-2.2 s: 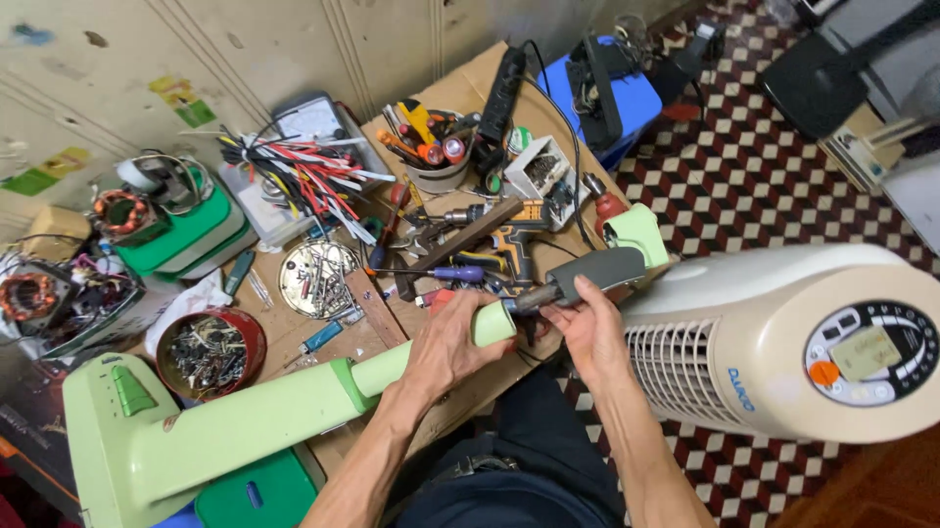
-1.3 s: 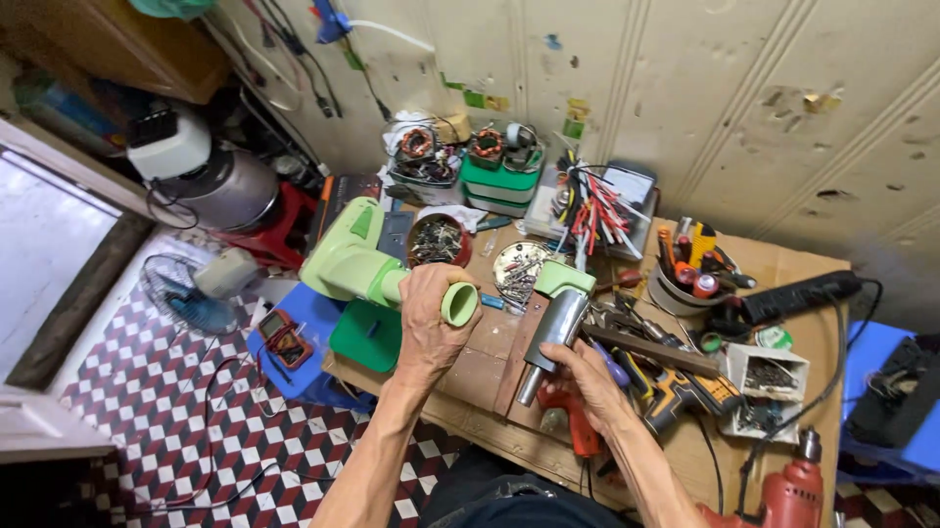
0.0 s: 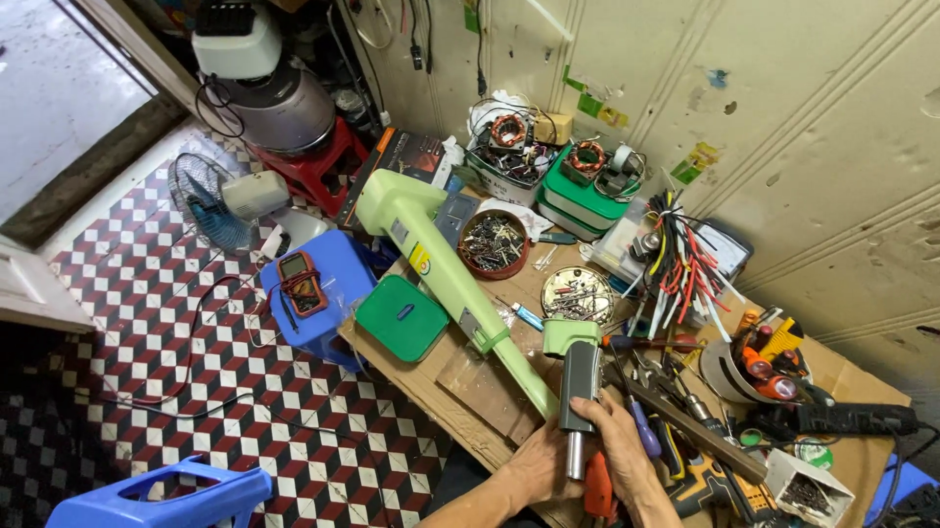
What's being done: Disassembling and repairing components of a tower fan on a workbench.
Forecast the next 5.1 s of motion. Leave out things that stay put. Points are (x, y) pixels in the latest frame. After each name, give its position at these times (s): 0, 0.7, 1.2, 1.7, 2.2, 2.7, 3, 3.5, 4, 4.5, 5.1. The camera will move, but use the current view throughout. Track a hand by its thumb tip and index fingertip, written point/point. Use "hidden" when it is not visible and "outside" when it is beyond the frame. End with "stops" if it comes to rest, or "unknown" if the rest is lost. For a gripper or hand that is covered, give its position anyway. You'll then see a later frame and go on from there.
light green fan stand column: (448, 282) (443, 276) (443, 276) (443, 276) (443, 276) (445, 274) (440, 265) (426, 236) (393, 97) (423, 87) (422, 69)
grey and green fan neck joint: (579, 378) (486, 342) (437, 295) (460, 309) (547, 377) (529, 412) (528, 407) (532, 336) (439, 156) (424, 126) (443, 162)
left hand: (585, 475)/(596, 443) (520, 374)/(510, 353) (444, 317)/(433, 280) (457, 335)/(458, 291) (514, 377)/(527, 339) (444, 327)/(491, 295) (439, 319)/(491, 298) (426, 276)/(468, 228) (406, 124)/(374, 83) (432, 104)/(400, 76) (437, 82)/(404, 51)
right hand: (580, 402)/(572, 399) (484, 397)/(520, 344) (478, 370)/(474, 386) (501, 301)/(516, 288) (560, 380)/(554, 378) (547, 406)/(543, 405) (544, 397)/(550, 402) (533, 330)/(556, 322) (429, 160)/(451, 158) (413, 126)/(439, 126) (435, 160)/(463, 156)

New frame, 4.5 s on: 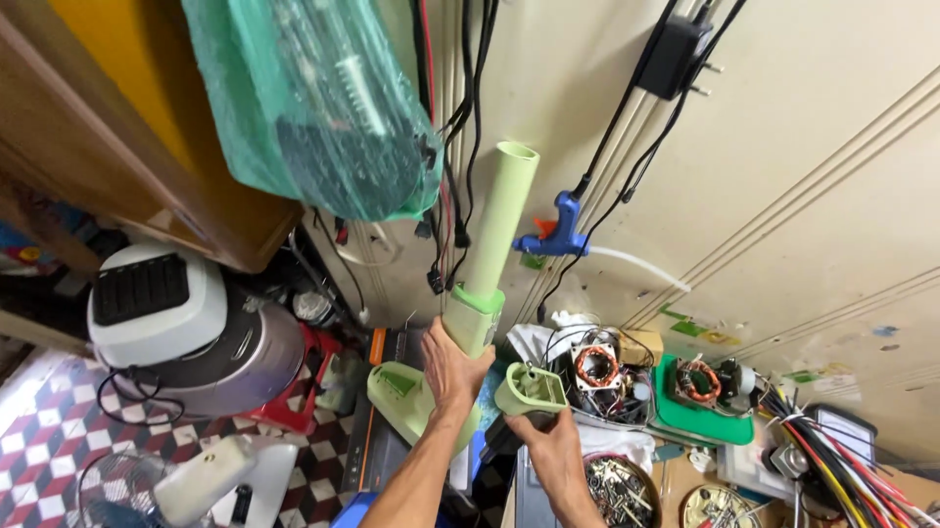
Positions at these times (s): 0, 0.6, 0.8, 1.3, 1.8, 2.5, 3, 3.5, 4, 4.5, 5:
grey and green fan neck joint: (521, 408) (528, 424) (526, 420) (456, 518) (408, 388) (412, 424) (609, 386) (650, 345) (645, 349) (649, 365) (649, 365)
left hand: (491, 347)/(437, 315) (500, 324)/(440, 286) (478, 351)/(432, 324) outside (426, 424)/(395, 409) (431, 471)/(398, 453) (570, 422)/(572, 375) (599, 355)/(623, 320) (600, 349)/(625, 312) (559, 437)/(558, 416) outside
right hand: (510, 414)/(529, 393) (522, 428)/(543, 402) (519, 425)/(541, 406) (450, 513)/(479, 490) outside outside/(510, 527) outside outside outside outside outside

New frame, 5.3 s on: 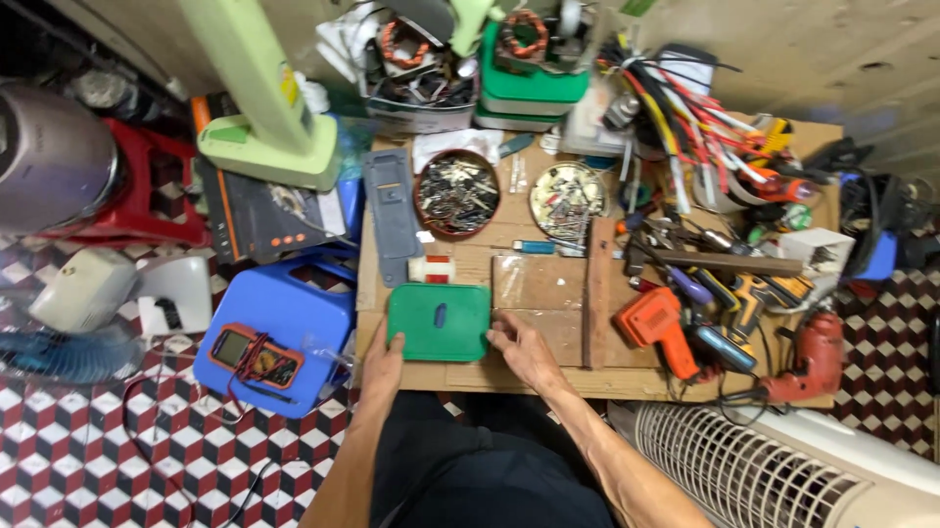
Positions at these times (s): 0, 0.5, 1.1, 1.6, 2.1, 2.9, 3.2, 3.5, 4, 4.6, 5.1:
flat reddish wooden stick: (599, 293) (590, 289) (550, 329) (552, 314) stops
small teal case body: (515, 144) (515, 144) (515, 144) (515, 144) (515, 144) (515, 144) (515, 144) (515, 144) (513, 134) (549, 184) (564, 250)
left hand: (400, 332)/(387, 316) (409, 350)/(376, 334) (508, 353)/(501, 327) (501, 362)/(493, 342) (486, 360)/(478, 343) (462, 218)/(459, 221) (450, 183)/(447, 184) (514, 229)/(515, 223) (497, 154)/(501, 133) (547, 193)/(540, 186) (570, 259)/(569, 236)
right hand: (492, 331)/(500, 308) (578, 336)/(608, 314) (573, 385)/(576, 359) (599, 310)/(596, 298) (588, 285)/(589, 284) (560, 275)/(554, 274) (582, 277)/(596, 284) (577, 271)/(583, 277) (573, 283)/(581, 261) (603, 245)/(594, 247) (589, 236)/(579, 234)

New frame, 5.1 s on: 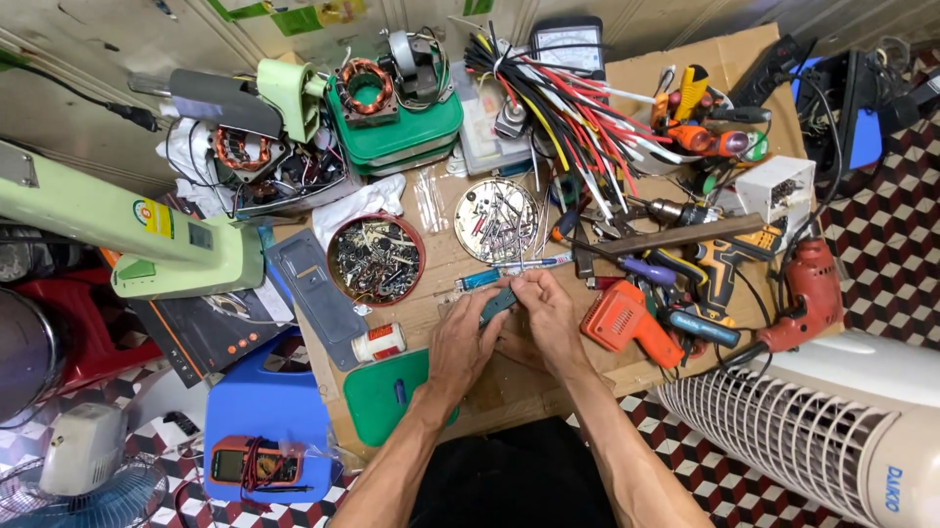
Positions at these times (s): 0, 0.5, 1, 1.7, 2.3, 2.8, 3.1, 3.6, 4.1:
small teal case body: (496, 305) (506, 319) (488, 321) (489, 317) (446, 303) (442, 295) (465, 272) (474, 272) (477, 273)
small teal case cap: (513, 295) (527, 308) (547, 299) (542, 308) stops
left hand: (504, 316)/(496, 291) (503, 333)/(496, 315) (502, 328)/(498, 308) (500, 326)/(495, 307) (458, 307)/(446, 286) (455, 299)/(441, 280) (477, 272)/(467, 252) (484, 276)/(475, 254) (488, 276)/(481, 252)
right hand: (520, 280)/(511, 279) (548, 289)/(549, 290) (557, 307)/(554, 306) (503, 320)/(503, 310) (502, 239)/(499, 238) (496, 227)/(495, 228) (507, 239)/(502, 233) (516, 254)/(509, 249) (507, 268)/(505, 261)

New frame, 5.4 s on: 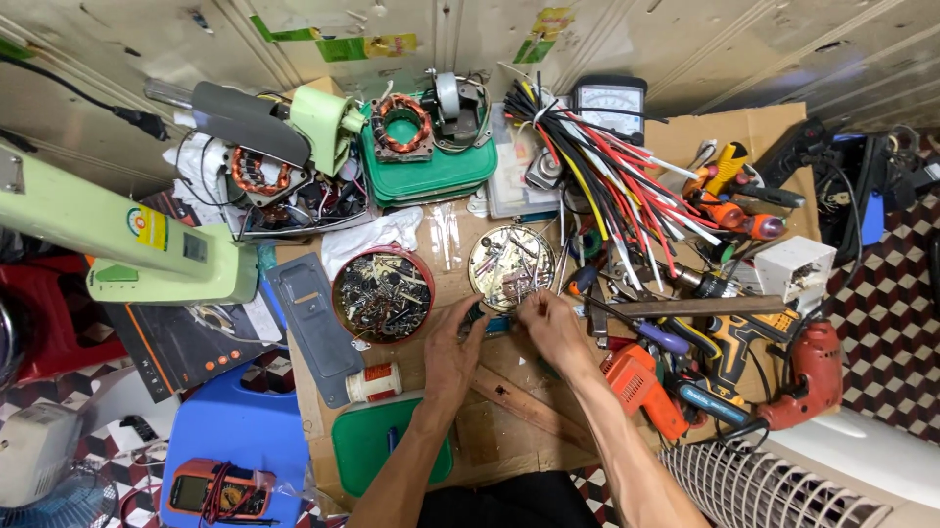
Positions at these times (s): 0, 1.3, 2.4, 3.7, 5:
small teal case body: (470, 318) (485, 326) (426, 337) (459, 344) (485, 336)
thin metal pin tool: (508, 309) (529, 319) (457, 339) (541, 313) (537, 318)
left hand: (486, 319)/(479, 294) (509, 322)/(497, 306) (448, 323)/(437, 303) (463, 337)/(477, 344) (501, 338)/(490, 319)
right hand: (524, 310)/(519, 318) (549, 322)/(545, 320) (475, 345)/(470, 337) (547, 322)/(545, 321) (557, 326)/(550, 321)

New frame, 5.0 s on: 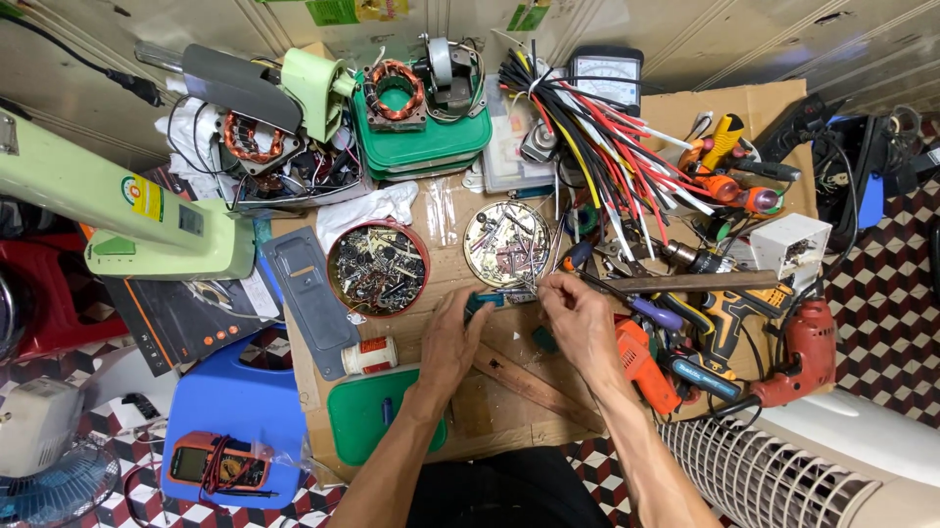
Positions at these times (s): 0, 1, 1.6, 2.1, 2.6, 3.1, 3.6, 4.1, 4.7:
small teal case body: (474, 305) (489, 317) (471, 326) (473, 333) (422, 352) (415, 349) (472, 348) (502, 347) (561, 329)
thin metal pin tool: (526, 287) (510, 303) (519, 295) (509, 318) (497, 309) (431, 325) hidden hidden hidden
left hand: (490, 307)/(479, 289) (505, 321)/(495, 307) (487, 321)/(486, 324) (490, 327)/(484, 334) (439, 344)/(441, 346) (432, 344)/(441, 342) (496, 344)/(489, 336) (516, 351)/(525, 334) (514, 278)/(515, 251)
right hand: (546, 295)/(539, 290) (521, 308)/(517, 302) (543, 303)/(537, 293) (523, 321)/(516, 319) (515, 305)/(508, 303) (448, 316)/(436, 314) (508, 351)/(502, 326) (501, 367)/(499, 348) (560, 334)/(562, 310)

